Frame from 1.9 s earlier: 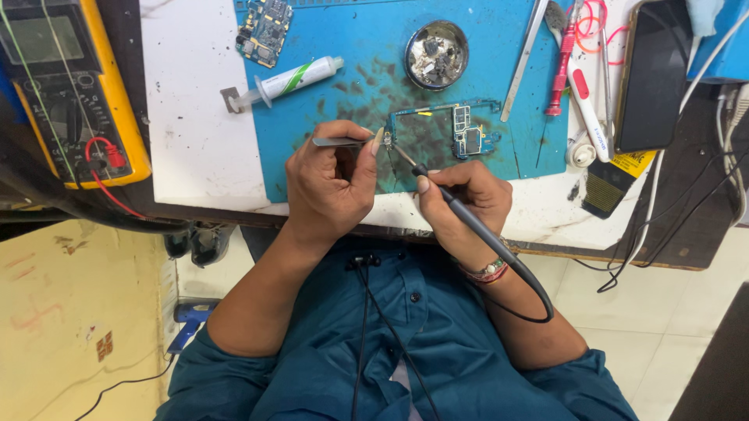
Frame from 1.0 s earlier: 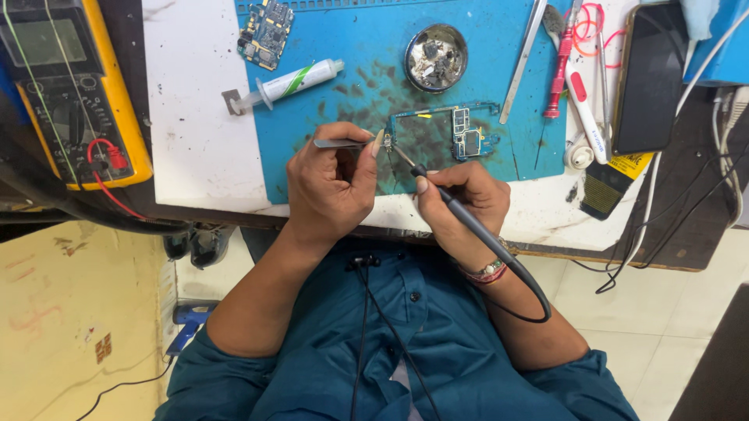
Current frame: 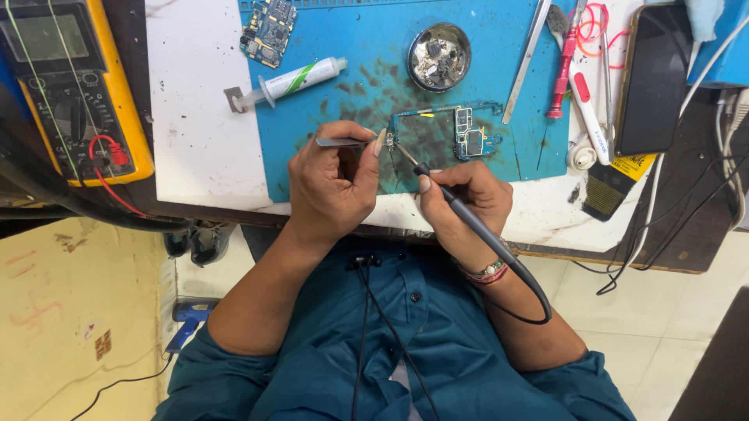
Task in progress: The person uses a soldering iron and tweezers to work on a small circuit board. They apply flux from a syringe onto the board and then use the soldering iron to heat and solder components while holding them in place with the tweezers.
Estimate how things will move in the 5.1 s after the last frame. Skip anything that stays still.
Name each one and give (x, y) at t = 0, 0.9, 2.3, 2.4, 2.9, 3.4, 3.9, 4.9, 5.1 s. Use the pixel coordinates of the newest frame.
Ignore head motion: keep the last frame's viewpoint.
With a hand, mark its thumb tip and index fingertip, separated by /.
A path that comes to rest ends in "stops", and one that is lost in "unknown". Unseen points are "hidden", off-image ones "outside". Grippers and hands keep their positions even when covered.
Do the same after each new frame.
grey soldering iron: (460, 209) (458, 208) (459, 208) (460, 208) (458, 208) (458, 207) (459, 208) (555, 148) (496, 193)
right hand: (423, 179)/(435, 180) (422, 178)/(433, 179) (424, 178)/(435, 179) (423, 178)/(434, 180) (423, 176)/(434, 180) (423, 177)/(436, 179) (424, 177)/(436, 179) (517, 108)/(517, 114) (487, 170)/(478, 153)

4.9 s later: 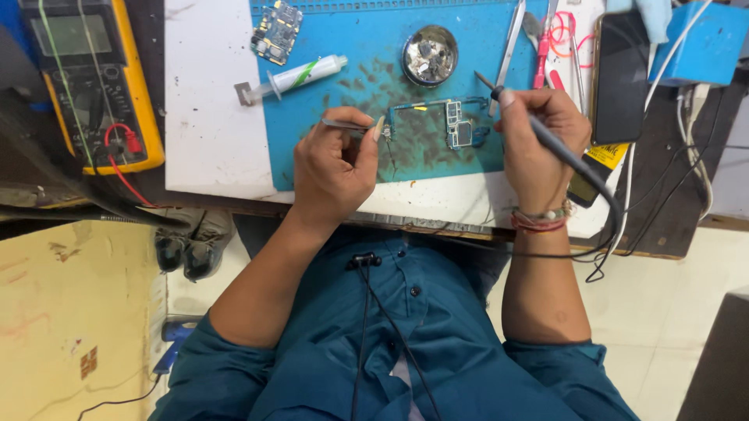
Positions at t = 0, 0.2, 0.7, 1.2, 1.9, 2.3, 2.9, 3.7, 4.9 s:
grey soldering iron: (541, 130) (489, 174) (466, 184) (453, 193) stops
right hand: (505, 94)/(505, 101) (480, 154)/(471, 137) (442, 162)/(449, 151) (420, 168)/(432, 166) stops

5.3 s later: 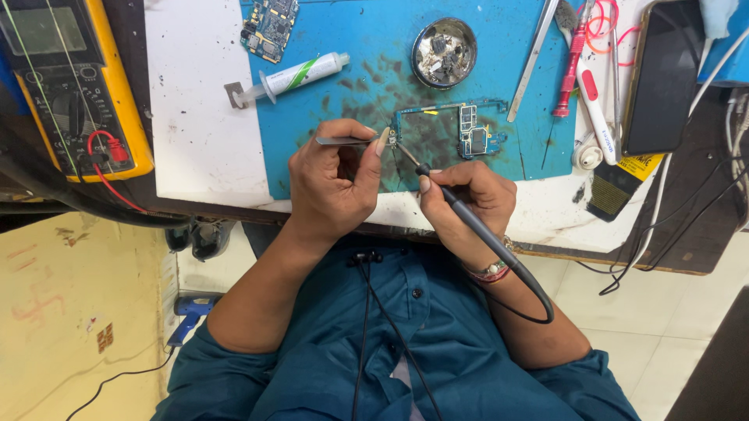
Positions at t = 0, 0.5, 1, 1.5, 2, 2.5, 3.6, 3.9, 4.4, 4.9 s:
grey soldering iron: (462, 210) (461, 210) (463, 210) (463, 210) (462, 211) (461, 209) (501, 156) (493, 119) (492, 121) (482, 195)
right hand: (425, 180)/(438, 180) (424, 178)/(438, 179) (427, 178)/(440, 179) (425, 179)/(438, 179) (426, 179)/(439, 179) (425, 178)/(438, 178) (466, 127)/(480, 120) (456, 83)/(468, 83) (459, 82)/(470, 85) (448, 163)/(459, 156)

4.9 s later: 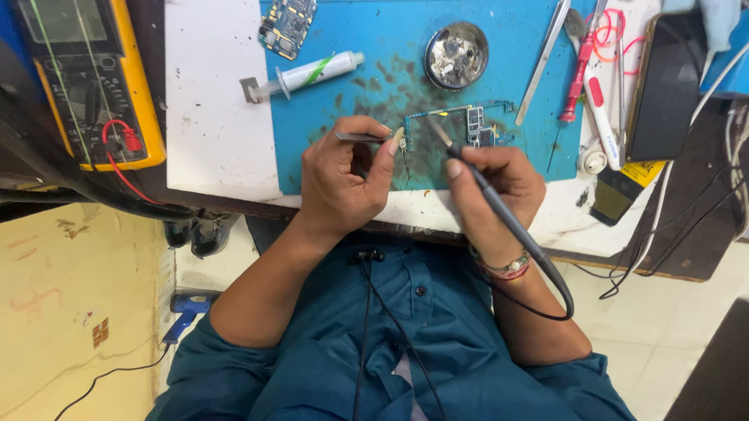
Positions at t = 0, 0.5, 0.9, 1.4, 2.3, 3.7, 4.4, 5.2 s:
grey soldering iron: (489, 195) (473, 211) (473, 212) (472, 212) (471, 210) (470, 209) (509, 214) (669, 111)
right hand: (456, 163)/(468, 156) (436, 177)/(448, 178) (434, 177)/(447, 179) (434, 177)/(446, 179) (430, 175)/(443, 178) (429, 175)/(442, 176) (482, 164)/(481, 156) (620, 113)/(694, 71)

